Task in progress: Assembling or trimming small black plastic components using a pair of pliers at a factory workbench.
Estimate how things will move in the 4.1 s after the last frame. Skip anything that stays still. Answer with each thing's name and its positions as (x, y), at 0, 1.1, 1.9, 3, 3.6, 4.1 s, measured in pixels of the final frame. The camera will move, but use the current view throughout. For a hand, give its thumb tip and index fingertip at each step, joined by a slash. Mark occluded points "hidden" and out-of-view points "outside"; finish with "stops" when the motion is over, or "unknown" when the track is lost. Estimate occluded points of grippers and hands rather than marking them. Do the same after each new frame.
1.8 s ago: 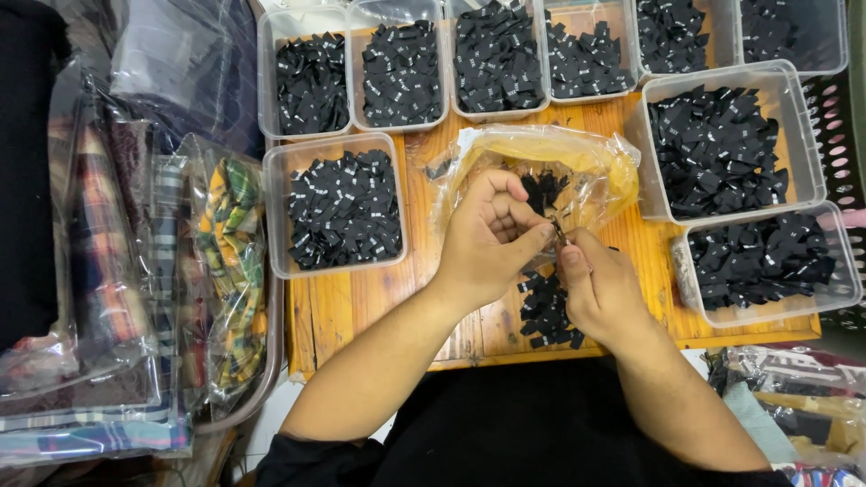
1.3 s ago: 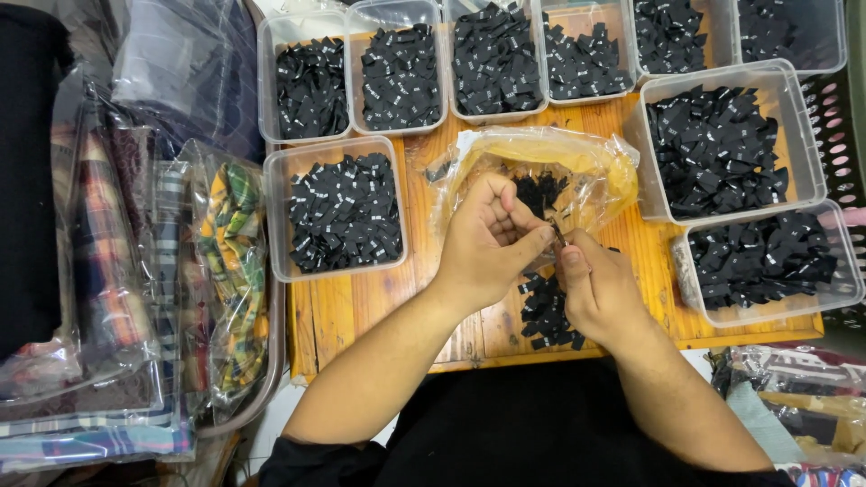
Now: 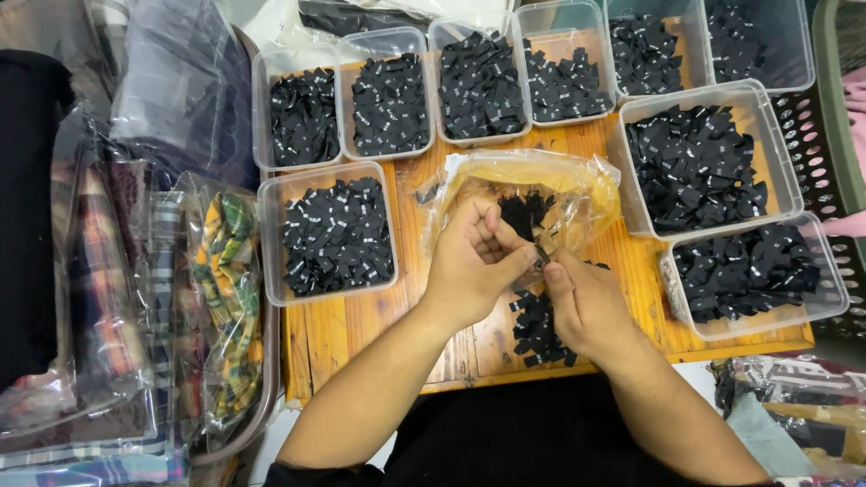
pink-handled thread snips: (545, 258) (542, 256) (573, 244) (608, 243) (578, 295) (545, 301)
left hand: (531, 252)/(498, 231) (530, 255)/(501, 232) (517, 243)/(506, 223) (351, 201)/(349, 183) (382, 173)/(375, 156) (429, 194)/(433, 177)
right hand: (561, 262)/(551, 288) (554, 257)/(554, 291) (585, 252)/(570, 288) (620, 240)/(595, 271) (564, 303)/(571, 300) (535, 307)/(559, 303)

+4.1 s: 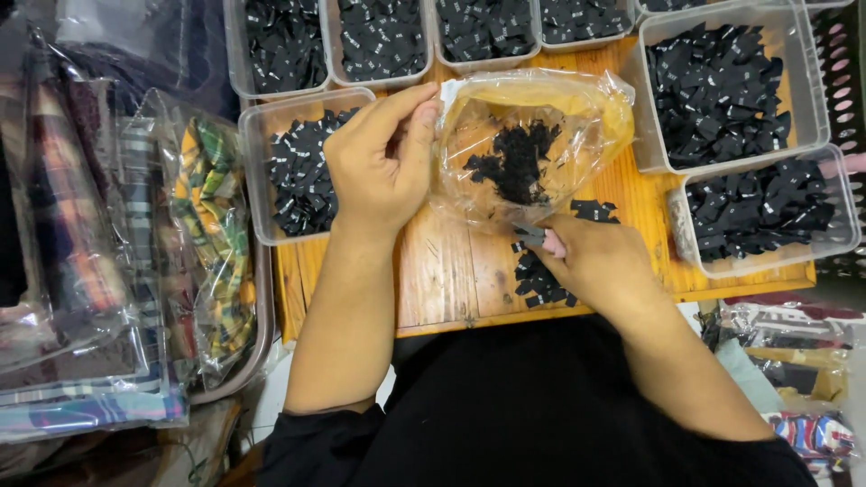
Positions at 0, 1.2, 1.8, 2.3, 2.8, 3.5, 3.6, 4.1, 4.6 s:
pink-handled thread snips: (547, 241) (603, 224) (611, 221) (624, 219) (576, 250) (629, 219) stops
small black label: hidden (560, 227) (563, 223) (578, 211) (555, 205) stops
left hand: (429, 107)/(434, 88) (551, 228)/(565, 218) (551, 201)/(565, 184) (558, 224)/(574, 197) (545, 190)/(558, 190) (552, 207)/(557, 180) (555, 207)/(560, 185) (564, 218)/(567, 188) (564, 219)/(570, 195)
right hand: (536, 247)/(561, 243) (567, 248)/(569, 239) (575, 242)/(574, 233) (581, 241)/(583, 224) (563, 263)/(565, 251) (577, 220)/(574, 200) (577, 219)/(578, 206) (581, 213)/(576, 210) (582, 214)/(577, 212)

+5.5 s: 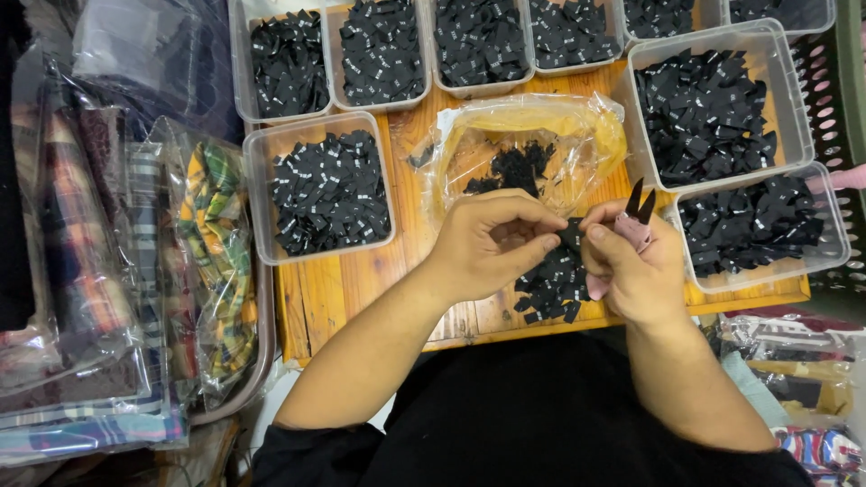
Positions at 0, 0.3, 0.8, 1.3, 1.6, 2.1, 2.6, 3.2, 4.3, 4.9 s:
pink-handled thread snips: (632, 227) (624, 236) (621, 234) (614, 233) (609, 232) (561, 229) (557, 228) (555, 227) (551, 225) (542, 216)
small black label: (571, 229) (568, 237) (568, 237) (564, 229) (561, 230) (546, 211) (548, 214) (547, 213) (544, 212) (533, 206)
left hand: (561, 239)/(565, 224) (558, 237)/(568, 228) (558, 234)/(567, 227) (558, 238)/(562, 228) (557, 234)/(558, 226) (541, 214)/(543, 210) (544, 217)/(544, 213) (547, 220)/(547, 216) (541, 213)/(541, 210) (530, 206)/(533, 206)
right hand: (590, 226)/(584, 223) (579, 239)/(574, 229) (580, 242)/(576, 234) (570, 234)/(568, 228) (567, 230)/(564, 224) (570, 232)/(548, 247) (564, 229)/(547, 243) (564, 228)/(547, 244) (558, 220)/(546, 243) (556, 211)/(549, 251)

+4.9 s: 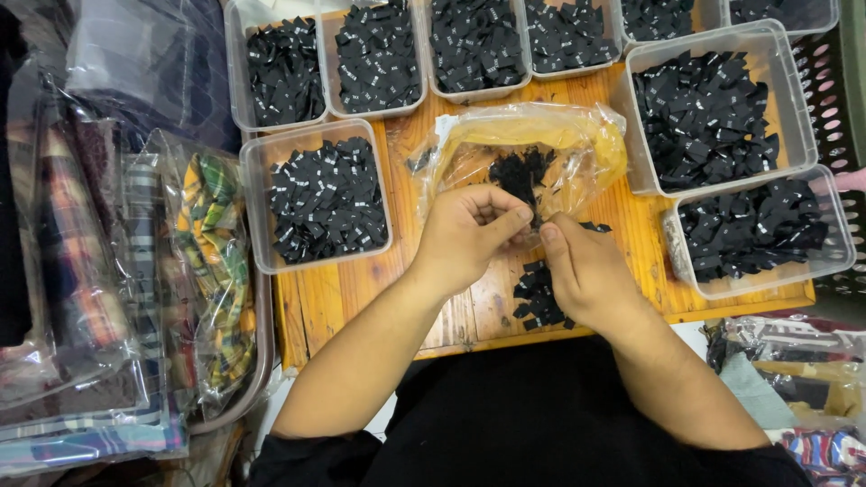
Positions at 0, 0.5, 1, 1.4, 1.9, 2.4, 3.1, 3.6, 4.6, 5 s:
pink-handled thread snips: (541, 223) (555, 217) (577, 226) (576, 227) (567, 220) (563, 222) (553, 228) stops
small black label: (532, 214) (535, 202) (526, 199) (510, 201) (531, 203) (531, 199) (542, 214) stops
left hand: (529, 214)/(532, 214) (529, 208)/(531, 205) (525, 206)/(527, 194) (520, 205)/(529, 190) (529, 210)/(531, 194) (521, 204)/(519, 182) (531, 216)/(520, 175) (533, 220)/(521, 176) (532, 220)/(517, 166) (531, 221)/(515, 165)
right hand: (556, 219)/(549, 258) (576, 217)/(555, 255) (563, 225)/(560, 235) (561, 225)/(556, 234) (571, 224)/(546, 243) (570, 225)/(545, 245) (556, 234)/(554, 241) (559, 234)/(553, 247) stops

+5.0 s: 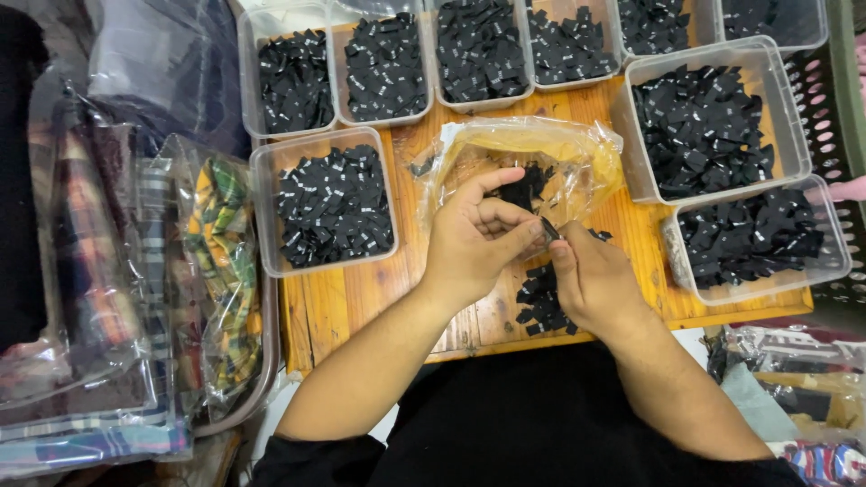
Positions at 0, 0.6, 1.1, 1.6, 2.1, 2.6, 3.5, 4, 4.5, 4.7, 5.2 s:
pink-handled thread snips: (553, 234) (554, 234) (550, 226) (583, 225) (578, 233) (584, 242) (575, 244) (579, 245) (608, 251) stops
small black label: (543, 222) (545, 223) (541, 221) (539, 213) (527, 198) (520, 195) hidden hidden hidden hidden hidden
left hand: (536, 226)/(520, 172) (537, 230)/(524, 177) (534, 224)/(522, 180) (522, 216)/(522, 176) (518, 207)/(508, 169) (499, 197)/(500, 165) (346, 231)/(336, 207) (344, 224)/(335, 198) (530, 305)/(532, 291) (535, 312)/(531, 296) (534, 300)/(532, 299)
right hand: (557, 240)/(557, 257) (560, 239)/(558, 256) (563, 231)/(559, 255) (579, 231)/(565, 238) (572, 245)/(582, 217) (563, 249)/(569, 186) (553, 245)/(555, 192) (556, 243)/(556, 201) (576, 248)/(575, 213) stops

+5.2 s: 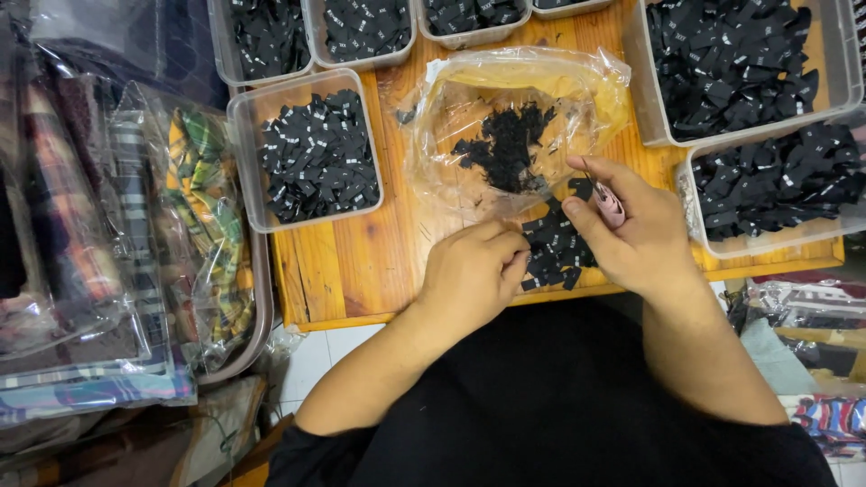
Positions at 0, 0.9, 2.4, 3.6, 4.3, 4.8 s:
pink-handled thread snips: (608, 202) (596, 199) (581, 209) (579, 191) (579, 182) (528, 191)
clear yellowish plastic bag with black scraps: (516, 129) (518, 134) (498, 112) stops
left hand: (524, 254)/(523, 253) (505, 219)/(505, 214) (517, 202)/(540, 200) (509, 193)/(509, 168) (504, 183)/(509, 171) (497, 173)/(500, 164)
right hand: (573, 202)/(572, 163) (556, 208)/(575, 187) (553, 222)/(540, 209) (528, 200)/(532, 185) (540, 182)/(531, 180) (534, 194)/(519, 211)

